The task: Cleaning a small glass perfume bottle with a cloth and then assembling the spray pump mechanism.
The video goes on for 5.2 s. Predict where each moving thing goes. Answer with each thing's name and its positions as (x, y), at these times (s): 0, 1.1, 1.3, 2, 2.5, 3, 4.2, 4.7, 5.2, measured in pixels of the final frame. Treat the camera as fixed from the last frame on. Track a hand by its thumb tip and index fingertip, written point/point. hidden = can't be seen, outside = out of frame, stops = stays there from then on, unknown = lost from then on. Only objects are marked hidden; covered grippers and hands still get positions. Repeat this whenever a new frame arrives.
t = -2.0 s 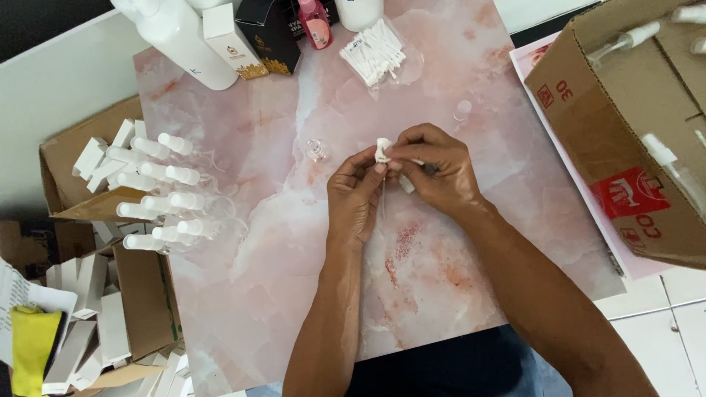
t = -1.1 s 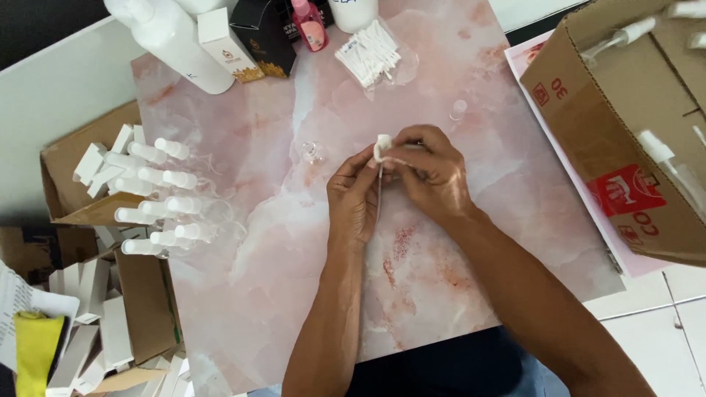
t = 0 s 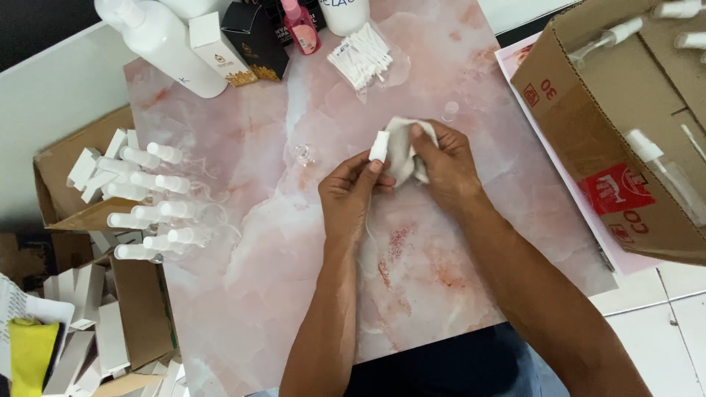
white spray pump with dip tube: (379, 148) hidden hidden (377, 148) (385, 153) (356, 152) (364, 181) (370, 165) (372, 171)
off-white cleaning cloth: (405, 151) (386, 158) (388, 162) (401, 135) (378, 140) (400, 153) (418, 134) (388, 160) (384, 169)
left hand: (380, 161)/(376, 151) (379, 169)/(391, 176) (393, 181)/(400, 191) (376, 160)/(393, 169) (387, 165)/(398, 188) (367, 169)/(372, 161) (367, 175)/(353, 154) (370, 166)/(367, 159) (375, 170)/(378, 170)
right hand: (412, 127)/(401, 132) (390, 160)/(384, 122) (385, 155)/(387, 135) (409, 129)/(399, 116) (369, 160)/(375, 155) (402, 134)/(400, 131) (427, 121)/(434, 117) (402, 145)/(387, 157) (380, 160)/(378, 161)

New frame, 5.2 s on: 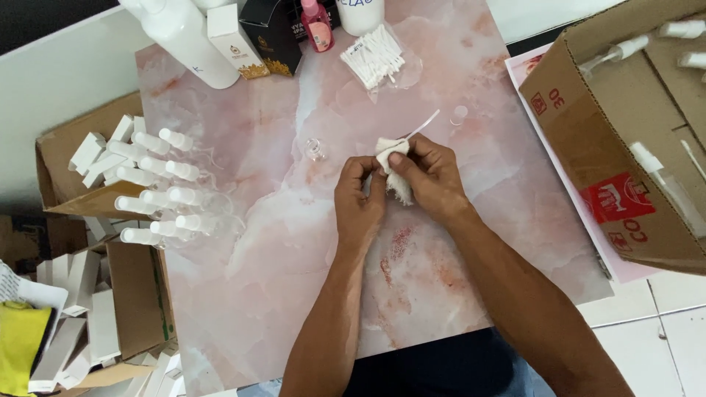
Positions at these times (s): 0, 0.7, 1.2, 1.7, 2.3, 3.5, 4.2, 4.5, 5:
off-white cleaning cloth: (393, 167) (389, 169) (422, 136) (387, 165) (395, 154) (405, 154) (413, 157) (407, 159) (406, 187)
left hand: (384, 167)/(387, 167) (374, 167)/(381, 160) (378, 167)/(383, 165) (375, 164)/(378, 147) (383, 168)/(375, 152) (394, 164)/(382, 144) (391, 164)/(374, 143) (392, 164)/(374, 148) (404, 170)/(389, 155)
right hand: (389, 157)/(388, 158) (377, 168)/(385, 167) (437, 120)/(431, 124) (377, 164)/(381, 166) (390, 144)/(388, 157) (396, 167)/(393, 131) (401, 161)/(395, 152) (382, 186)/(387, 123) (387, 162)/(385, 158)

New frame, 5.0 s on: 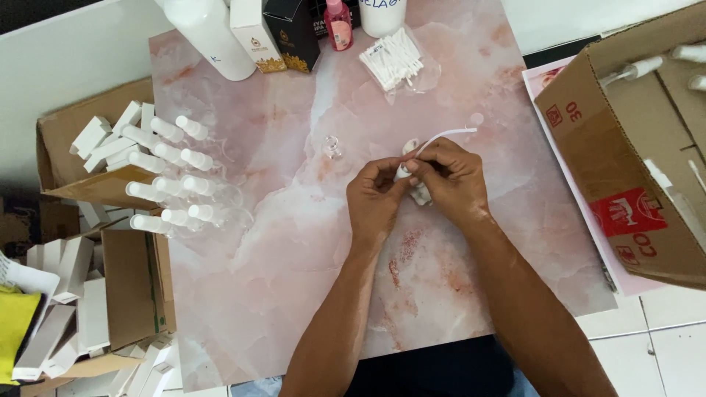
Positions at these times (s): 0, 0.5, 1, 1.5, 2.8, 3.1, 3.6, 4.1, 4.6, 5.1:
white spray pump with dip tube: (404, 171) (409, 170) (407, 172) (401, 164) (414, 163) (411, 165) (445, 103) (371, 51) (326, 119) (324, 136)
left hand: (421, 174)/(406, 157) (419, 177)/(415, 159) (418, 178)/(411, 158) (412, 170)/(399, 149) (421, 172)/(412, 152) (418, 172)/(409, 154) (355, 178)/(336, 154) (351, 156)/(321, 127) (353, 157)/(330, 129) (351, 154)/(329, 127)
right hand: (404, 164)/(403, 160) (409, 159)/(401, 152) (406, 165)/(406, 162) (421, 157)/(400, 142) (429, 153)/(427, 133) (425, 154)/(405, 148) (465, 94)/(460, 84) (362, 53)/(383, 30) (320, 123)/(316, 103) (323, 135)/(318, 124)

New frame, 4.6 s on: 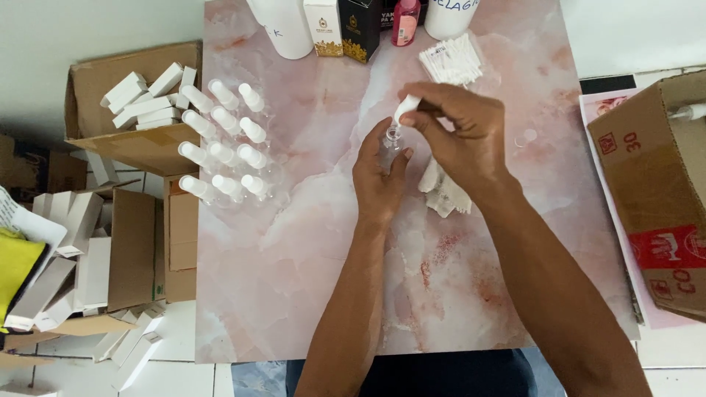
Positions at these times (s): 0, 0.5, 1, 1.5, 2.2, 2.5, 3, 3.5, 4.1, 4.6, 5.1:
white spray pump with dip tube: (406, 108) (395, 125) (394, 128) (398, 130) (393, 135) (394, 137) (390, 139) (406, 134) (402, 142) stops
small clear glass perfume bottle: (392, 142) (389, 147) (388, 152) (389, 155) (388, 161) (387, 163) (383, 165) (396, 163) (392, 170) stops
left hand: (406, 152)/(388, 121) (406, 148)/(389, 118) (404, 150)/(392, 120) (412, 151)/(393, 123) (406, 158)/(389, 134) (405, 159)/(394, 130) (408, 160)/(380, 126) (401, 168)/(391, 142) (411, 170)/(399, 125) (406, 165)/(398, 136) (409, 163)/(392, 139)
right hand: (398, 111)/(401, 90) (394, 123)/(392, 112) (385, 134)/(390, 116) (384, 143)/(392, 126) (378, 144)/(396, 132) (378, 145)/(395, 132) (374, 148)/(390, 138) (386, 145)/(405, 132) (384, 150)/(400, 137) stops

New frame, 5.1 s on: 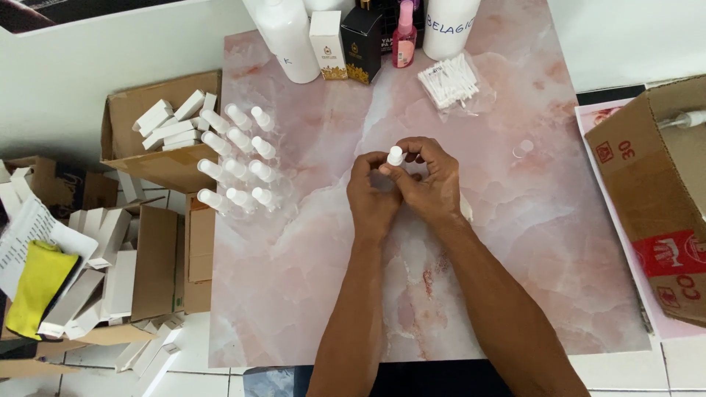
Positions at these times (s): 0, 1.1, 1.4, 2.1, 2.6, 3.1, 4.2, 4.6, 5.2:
white spray pump with dip tube: (395, 156) (380, 136) (398, 141) (365, 137) (397, 155) (432, 176) (378, 127) (370, 127) (366, 137)
off-white cleaning cloth: (466, 208) (418, 174) (407, 149) (384, 159) (401, 146) (434, 152) (389, 179) (385, 135) (395, 199)
small clear glass perfume bottle: (388, 180) (381, 165) (391, 166) (368, 167) (391, 187) (404, 208) (379, 147) (375, 159) (373, 165)
left hand: (408, 176)/(391, 153) (381, 158)/(376, 146) (389, 154)/(395, 157) (364, 152)/(363, 148) (389, 156)/(391, 162) (407, 172)/(421, 197) (381, 157)/(377, 148) (379, 156)/(372, 138) (393, 157)/(379, 137)
right hand: (380, 164)/(395, 154) (417, 147)/(432, 137) (400, 159)/(413, 123) (385, 171)/(379, 143) (406, 159)/(408, 128) (451, 129)/(414, 143) (395, 161)/(395, 166) (381, 172)/(387, 132) (396, 160)/(392, 198)

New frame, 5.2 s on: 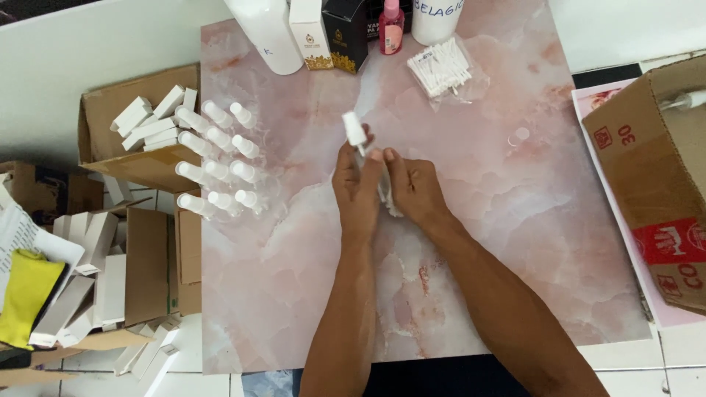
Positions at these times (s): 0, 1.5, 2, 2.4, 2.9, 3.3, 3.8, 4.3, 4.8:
white spray pump with dip tube: (354, 129) (380, 144) (380, 144) (380, 144) (378, 142) (379, 145) stops
off-white cleaning cloth: (387, 193) (421, 205) stops
small clear glass perfume bottle: (363, 158) (381, 161) (381, 161) (381, 161) (376, 163) (374, 171) stops
small clear plastic cap: (518, 136) hidden (509, 138) (433, 127) (370, 146) (367, 149) (369, 149) (372, 151) (374, 152)
left hand: (383, 149)/(368, 128) (376, 180)/(366, 175) (495, 217)/(504, 196) (375, 170)/(339, 147) (392, 160)/(377, 132) stops
right hand: (387, 152)/(384, 192) (496, 157)/(496, 146) (509, 137)/(506, 124) (424, 135)/(432, 102) (375, 143)/(369, 127) (368, 148)/(371, 134) (368, 143)/(369, 133) (367, 143)/(374, 134) (373, 141)/(375, 138)

